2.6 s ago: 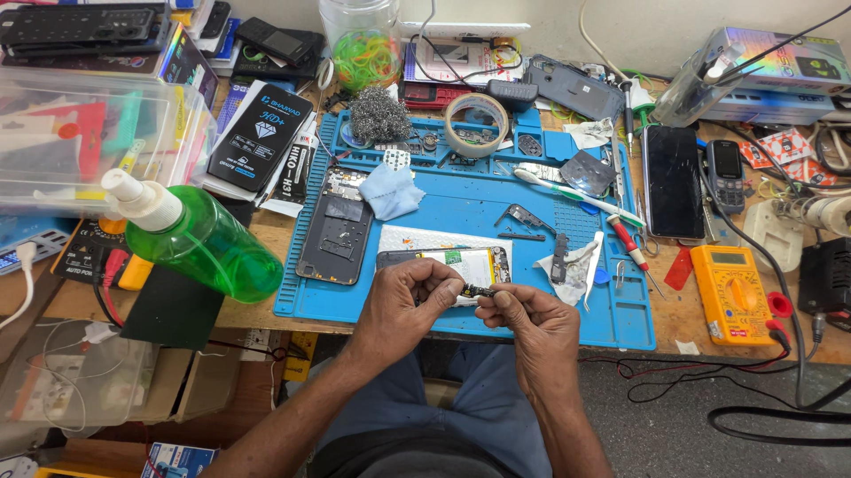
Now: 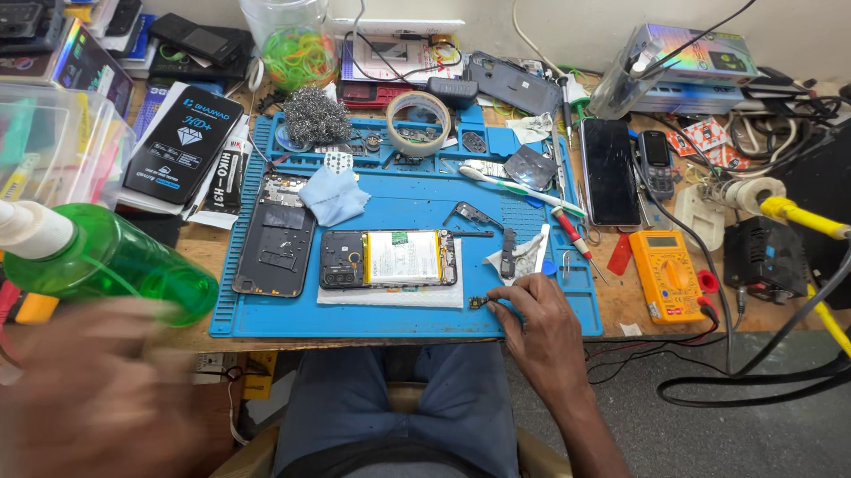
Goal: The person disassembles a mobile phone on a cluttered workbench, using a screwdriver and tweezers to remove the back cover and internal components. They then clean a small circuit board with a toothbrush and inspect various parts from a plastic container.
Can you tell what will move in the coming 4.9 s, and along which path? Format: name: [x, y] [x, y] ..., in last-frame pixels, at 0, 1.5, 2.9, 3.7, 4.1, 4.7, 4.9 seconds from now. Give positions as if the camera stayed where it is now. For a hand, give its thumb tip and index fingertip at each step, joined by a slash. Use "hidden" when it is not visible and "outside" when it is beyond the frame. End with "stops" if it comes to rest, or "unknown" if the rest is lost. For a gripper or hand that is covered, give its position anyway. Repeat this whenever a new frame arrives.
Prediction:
small circuit board: [479, 301] [458, 278] [450, 282] [450, 281] [436, 285] [455, 301] [455, 301]
long metal tweezers: [557, 157] [557, 157] [557, 157] [557, 157] [557, 157] [578, 146] [583, 143]
left hand: [201, 347]/[153, 324] [435, 287]/[441, 274] [435, 284]/[435, 280] [429, 290]/[429, 280] [429, 292]/[427, 285] [445, 307]/[441, 299] [433, 302]/[432, 295]
right hand: [492, 310]/[494, 296] [473, 288]/[480, 263] [473, 284]/[474, 275] [466, 287]/[467, 278] [575, 258]/[577, 245] [566, 188]/[580, 172] [575, 179]/[585, 155]

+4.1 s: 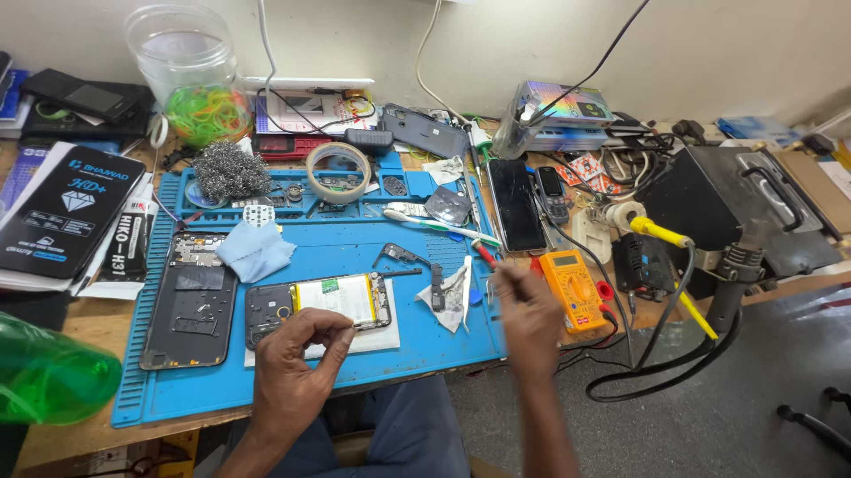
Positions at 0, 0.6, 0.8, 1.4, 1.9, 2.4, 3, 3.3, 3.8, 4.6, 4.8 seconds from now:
small circuit board: [359, 325] [381, 338] [381, 338] [381, 340] [382, 342] [382, 342] [381, 342] [380, 345] [382, 342] [364, 333] [358, 331]
long metal tweezers: [471, 199] [479, 183] [481, 178] [462, 351] [460, 342] [453, 342] [456, 339] [448, 340] [457, 335] [450, 261] [450, 261]
left hand: [353, 334]/[350, 327] [370, 346]/[365, 338] [358, 343]/[356, 336] [370, 350]/[367, 345] [371, 353]/[368, 347] [372, 354]/[369, 347] [372, 353]/[369, 347] [372, 354]/[369, 348] [369, 355]/[364, 351] [385, 348]/[380, 341] [380, 349]/[378, 343]
right hand: [487, 282]/[488, 270] [473, 217]/[484, 202] [480, 209]/[486, 187] [411, 348]/[411, 336] [408, 345]/[408, 335] [404, 346]/[404, 338] [408, 343]/[408, 335] [402, 346]/[402, 339] [413, 341]/[412, 335] [484, 229]/[484, 218] [466, 217]/[458, 207]

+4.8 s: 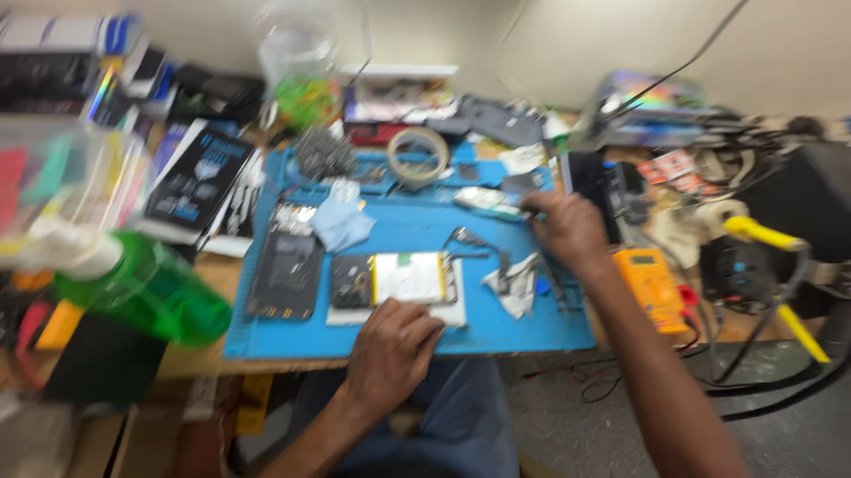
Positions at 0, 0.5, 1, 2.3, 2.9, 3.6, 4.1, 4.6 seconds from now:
small circuit board: [420, 311] [404, 298] [404, 298] [404, 298] [446, 323] [451, 320] stops
green and white toothbrush: [512, 210] [497, 184] [192, 273] [428, 361] [493, 378] [500, 375] [483, 363] [472, 361]
left hand: [438, 334]/[437, 328] [330, 312]/[319, 282] [151, 282]/outside [339, 341]/[343, 324] [426, 326]/[431, 313] [439, 329]/[442, 321] [441, 330]/[445, 322] [445, 334]/[442, 326]
right hand: [531, 216]/[523, 205] [494, 199]/[486, 165] [183, 290]/[160, 220] [435, 372]/[424, 336] [494, 392]/[492, 364] [499, 387]/[500, 359] [475, 386]/[487, 341] [469, 389]/[479, 340]

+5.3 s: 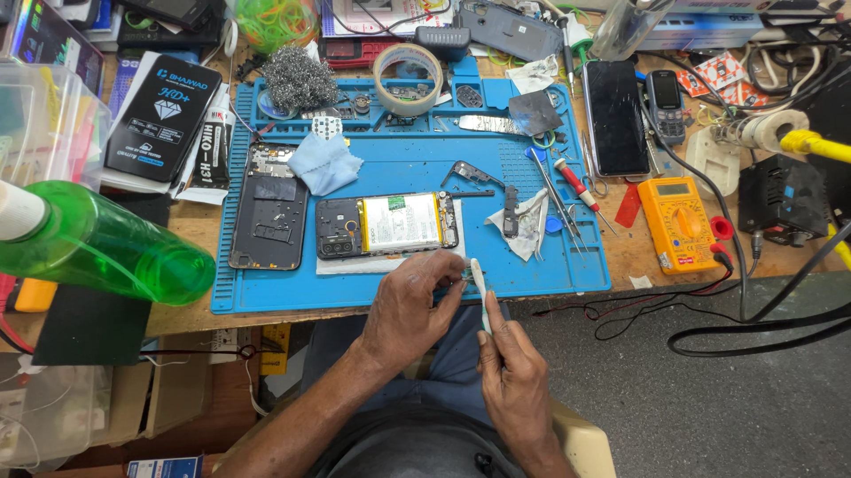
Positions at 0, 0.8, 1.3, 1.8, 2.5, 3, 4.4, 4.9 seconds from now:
green and white toothbrush: [485, 315] [480, 315] [480, 315] [483, 313] [487, 316] [484, 314] [523, 280] [520, 276]
right hand: [480, 337]/[488, 290] [477, 336]/[486, 291] [476, 338]/[484, 293] [479, 337]/[485, 293] [484, 342]/[487, 296] [483, 338]/[487, 293] [493, 299]/[497, 283] [490, 296]/[495, 276]

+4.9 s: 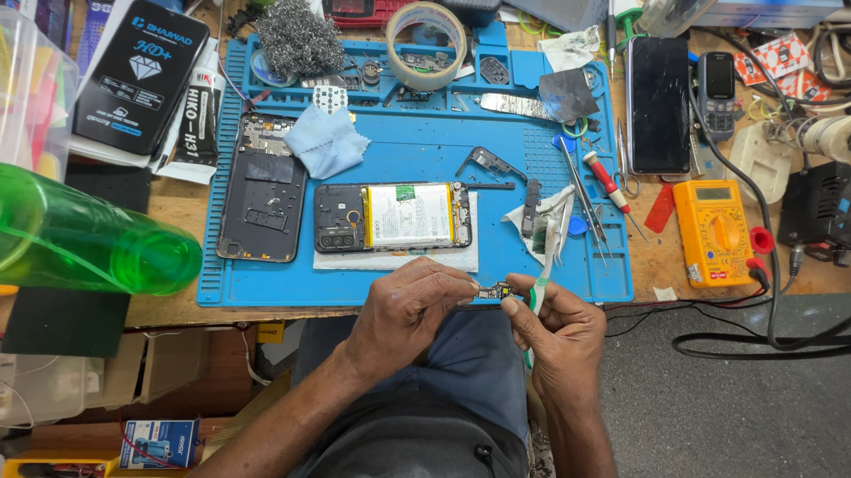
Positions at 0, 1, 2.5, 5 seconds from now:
small circuit board: [492, 289] [487, 291] [470, 278] [396, 162]
green and white toothbrush: [541, 284] [538, 285] [491, 315] [666, 261]
clear plastic parts box: [32, 93] [32, 93] [32, 93] outside
left hand: [466, 298]/[470, 291] [468, 297]/[472, 284] [466, 295]/[446, 299] outside
right hand: [506, 304]/[512, 281] [509, 289]/[505, 295] [484, 334]/[492, 289] [605, 273]/[633, 248]

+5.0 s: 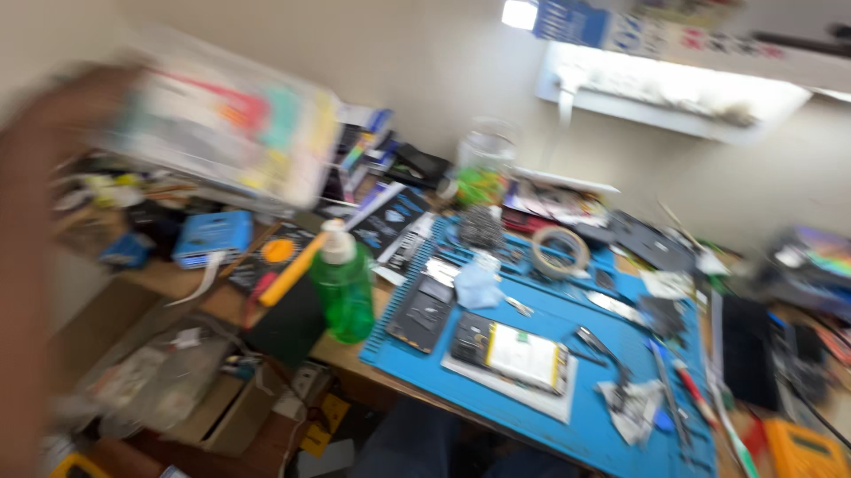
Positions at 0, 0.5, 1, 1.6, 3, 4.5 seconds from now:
clear plastic parts box: [223, 122] [362, 386] [402, 441] [486, 450] [548, 371] [535, 392]
opened phone with exposed battery on white pad: [511, 353] [511, 353] [498, 363] [663, 295] [643, 299] [643, 299]
left hand: [279, 167]/[267, 177] [320, 346]/[333, 309] [307, 399]/[331, 360] [418, 375]/[422, 333] [482, 333]/[504, 302] [497, 259]/[499, 226]
right hand: [686, 456]/[715, 439] [541, 414]/[558, 350] [514, 405]/[508, 337] [652, 320]/[677, 279] [683, 421]/[656, 365] [666, 412]/[672, 390]

